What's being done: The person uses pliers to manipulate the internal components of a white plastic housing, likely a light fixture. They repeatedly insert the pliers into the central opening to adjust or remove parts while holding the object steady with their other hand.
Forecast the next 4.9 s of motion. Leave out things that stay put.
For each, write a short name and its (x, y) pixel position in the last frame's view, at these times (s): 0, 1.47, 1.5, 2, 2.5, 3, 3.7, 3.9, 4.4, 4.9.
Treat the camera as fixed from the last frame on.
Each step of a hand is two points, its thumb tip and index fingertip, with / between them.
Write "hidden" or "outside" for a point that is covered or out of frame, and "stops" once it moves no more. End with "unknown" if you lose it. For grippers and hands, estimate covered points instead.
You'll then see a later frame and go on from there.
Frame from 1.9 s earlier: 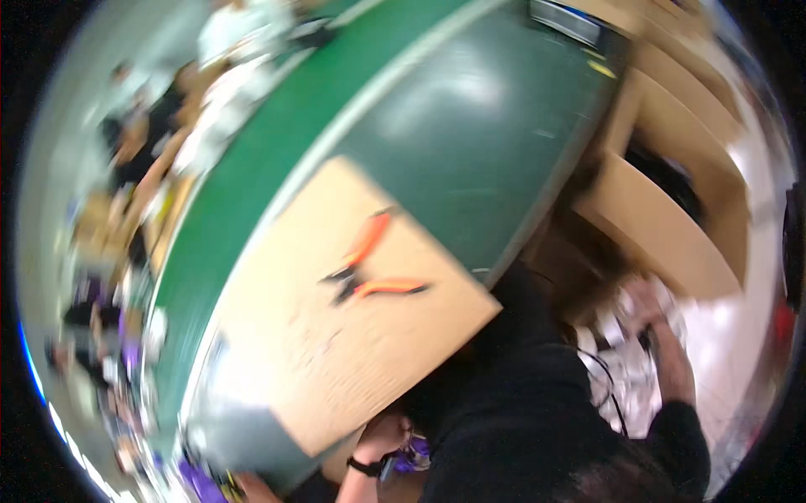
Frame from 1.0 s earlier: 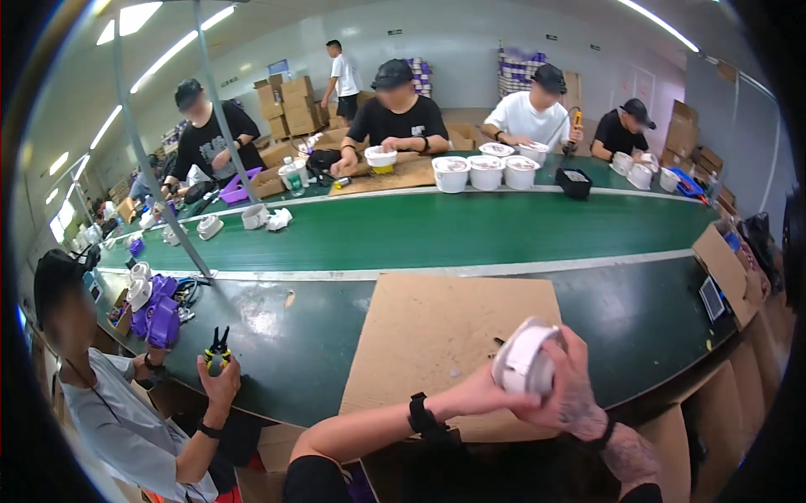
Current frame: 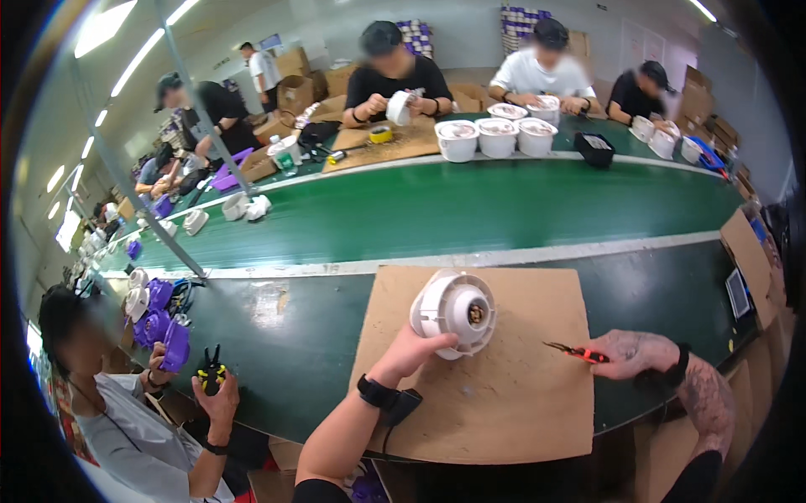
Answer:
orange-handled pliers: (584, 355) (521, 322) (520, 320) (518, 301) (529, 316) (502, 330) (515, 311) (531, 313) (553, 327) (550, 329)
white plastic housing: (455, 313) (424, 302) (424, 300) (422, 300) (421, 301) (428, 299) (433, 302) (440, 307) (489, 316) (496, 310)
left hand: (454, 337)/(449, 302) (411, 316)/(410, 285) (412, 316)/(410, 286) (410, 308)/(409, 281) (413, 308)/(411, 282) (421, 301)/(418, 281) (421, 308)/(422, 286) (436, 312)/(432, 289) (485, 307)/(481, 293) (497, 295)/(492, 286)
right hand: (593, 371)/(579, 359) (522, 332)/(524, 330) (517, 331)/(519, 329) (525, 318)/(518, 303) (547, 329)/(542, 320) (504, 359)/(503, 343) (515, 333)/(519, 321) (547, 330)/(543, 302) (576, 343)/(577, 314) (571, 342)/(580, 319)

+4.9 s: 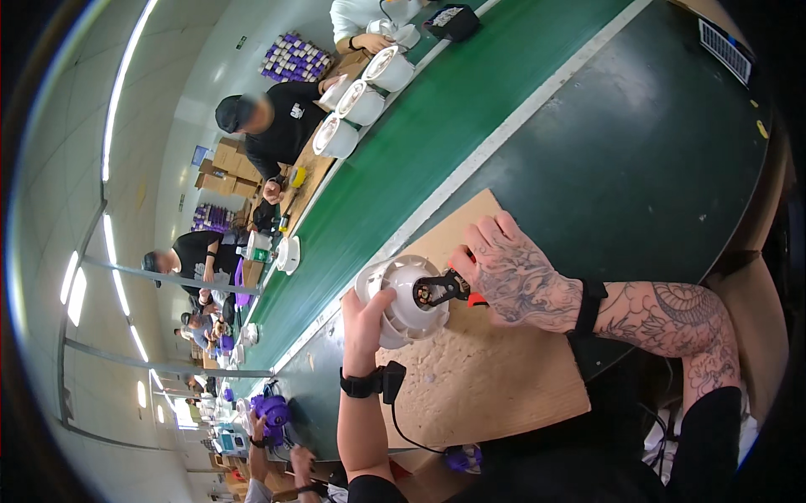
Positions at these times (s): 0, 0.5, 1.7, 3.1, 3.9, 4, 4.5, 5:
white plastic housing: (403, 299) (403, 301) (405, 299) (369, 276) (374, 269) (372, 267) (371, 272) (376, 263)
left hand: (387, 293)/(390, 279) (390, 292)/(391, 282) (391, 292)/(397, 276) (390, 331)/(329, 289) (391, 291)/(341, 277) (384, 289)/(339, 280) (386, 290)/(325, 272) (401, 281)/(334, 260)
right hand: (496, 286)/(480, 263) (493, 290)/(475, 262) (499, 296)/(483, 268) (479, 333)/(487, 302) (476, 321)/(485, 277) (476, 323)/(490, 298) (478, 321)/(483, 279) (475, 326)/(480, 276)

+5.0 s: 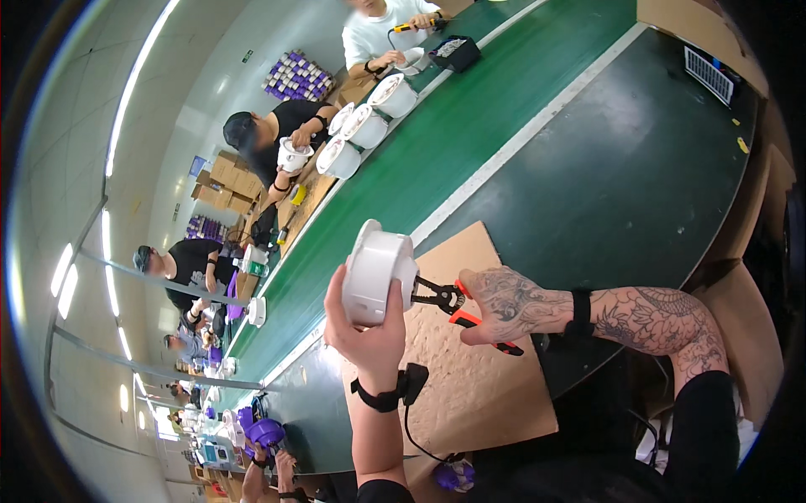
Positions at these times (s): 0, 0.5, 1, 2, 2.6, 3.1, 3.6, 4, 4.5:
orange-handled pliers: (457, 302) (457, 305) (458, 306) (459, 321) (457, 311) (722, 351) (656, 441) (678, 438) (737, 422)
white plastic housing: (378, 273) (385, 269) (384, 265) (351, 334) (456, 499) hidden hidden hidden hidden
left hand: (400, 291)/(340, 269) (400, 291)/(348, 273) (389, 281)/(344, 276) (308, 338)/(321, 324) outside/(444, 495) (458, 471)/(467, 472) (450, 460)/(453, 466) (422, 497)/(442, 475) (476, 459)/(490, 437)
right hand: (468, 336)/(472, 291) (466, 341)/(476, 311) (461, 335)/(474, 326) (462, 351)/(474, 339) (476, 339)/(469, 325) (707, 376)/(704, 364) (642, 453)/(664, 443) (669, 447)/(668, 444) (730, 429)/(729, 404)

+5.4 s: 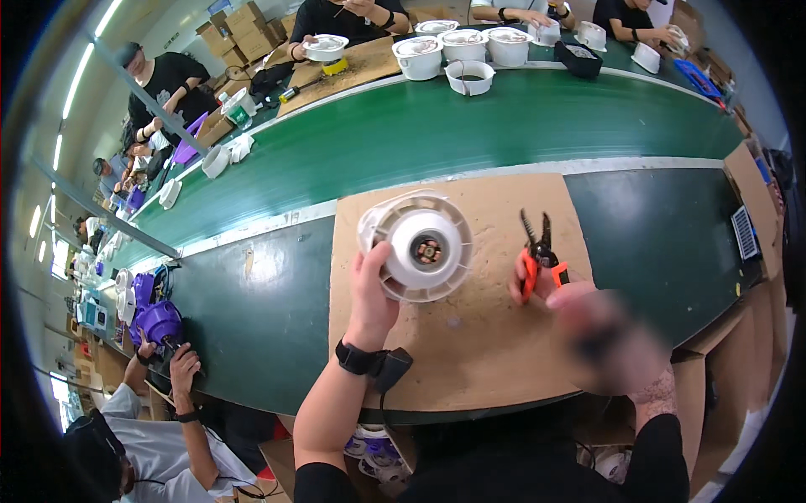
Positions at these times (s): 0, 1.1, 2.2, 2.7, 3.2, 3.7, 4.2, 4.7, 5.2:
orange-handled pliers: (540, 259) (516, 322) (520, 333) (532, 294) (561, 294) (547, 273) (566, 274) (567, 272) (557, 277)
white plastic housing: (417, 246) (425, 248) (452, 260) (489, 211) (461, 221) (463, 226) (453, 210) (464, 221) (468, 225)
left hand: (386, 245)/(396, 228) (419, 284)/(387, 248) (455, 299)/(420, 269) (474, 300)/(407, 218) (459, 262)/(415, 225) (477, 270)/(443, 224) (452, 245)/(420, 208) (468, 264)/(431, 215) (467, 267)/(442, 218)
right hand: (547, 303)/(516, 275) (519, 347)/(509, 352) (526, 355)/(522, 360) (533, 325)/(525, 308) (569, 313)/(560, 326) (555, 305)/(546, 297) (567, 294)/(570, 296) (566, 294)/(579, 296) (553, 298)/(568, 299)

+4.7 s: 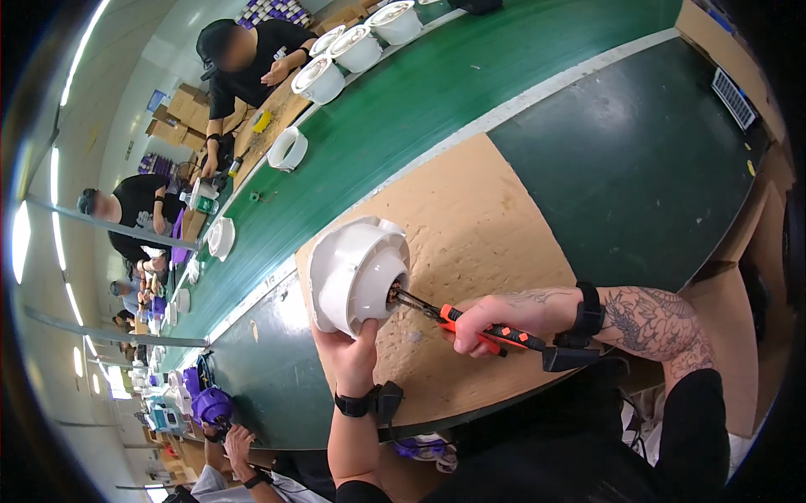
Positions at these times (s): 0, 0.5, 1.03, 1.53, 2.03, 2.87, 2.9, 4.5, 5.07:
orange-handled pliers: (451, 318) (450, 319) (450, 328) (454, 327) (451, 295) (445, 304) (445, 305) (449, 301) (447, 313)
white plastic housing: (359, 275) (366, 277) (362, 276) (359, 278) (350, 275) (355, 241) (355, 241) (352, 240) (349, 255)
left hand: (374, 317)/(328, 283) (377, 318)/(338, 281) (382, 332)/(316, 287) (369, 315)/(326, 289) (329, 286)/(324, 272) (341, 242)/(328, 224) (341, 242)/(327, 223) (355, 273)/(318, 242) (327, 256)/(324, 244)
right hand: (451, 346)/(476, 338) (446, 347)/(472, 338) (449, 363)/(460, 350) (455, 365)/(467, 350) (469, 318)/(469, 271) (440, 333)/(465, 332) (441, 332)/(465, 331) (453, 325)/(480, 321) (443, 347)/(458, 345)

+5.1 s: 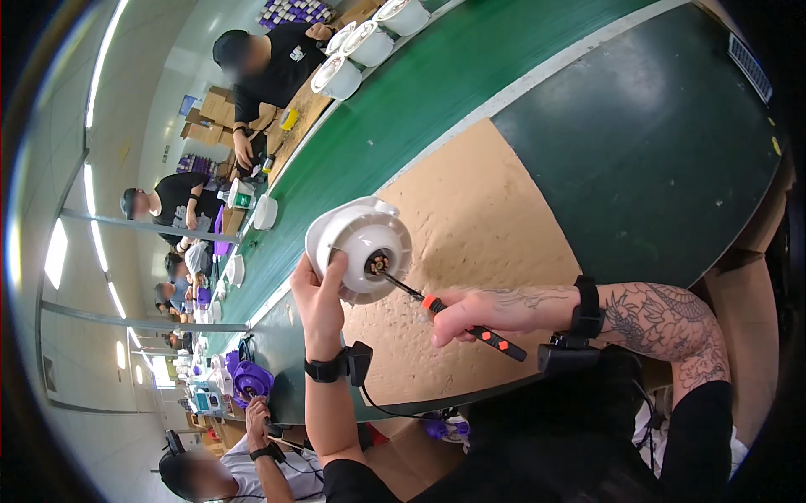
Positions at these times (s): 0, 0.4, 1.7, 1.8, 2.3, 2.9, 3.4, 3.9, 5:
orange-handled pliers: (436, 304) (437, 304) (440, 306) (442, 307) (449, 291) (448, 293) (442, 282) (445, 289) (442, 282)
white plastic housing: (359, 249) (367, 252) (368, 257) (364, 252) (370, 234) (371, 237) (366, 231) (372, 242) (363, 227)
left hand: (337, 252)/(337, 239) (352, 259)/(345, 238) (368, 270)/(346, 251) (360, 270)/(336, 252) (380, 277)/(312, 235) (359, 273)/(310, 248) (366, 274)/(330, 251) (361, 263)/(325, 247) (358, 275)/(318, 249)
right hand: (427, 337)/(448, 334) (430, 330)/(465, 327) (438, 329)/(467, 331) (438, 320)/(465, 330) (441, 328)/(468, 311) (440, 325)/(465, 319) (436, 308)/(461, 314) (439, 317)/(463, 312) (438, 319)/(459, 305)

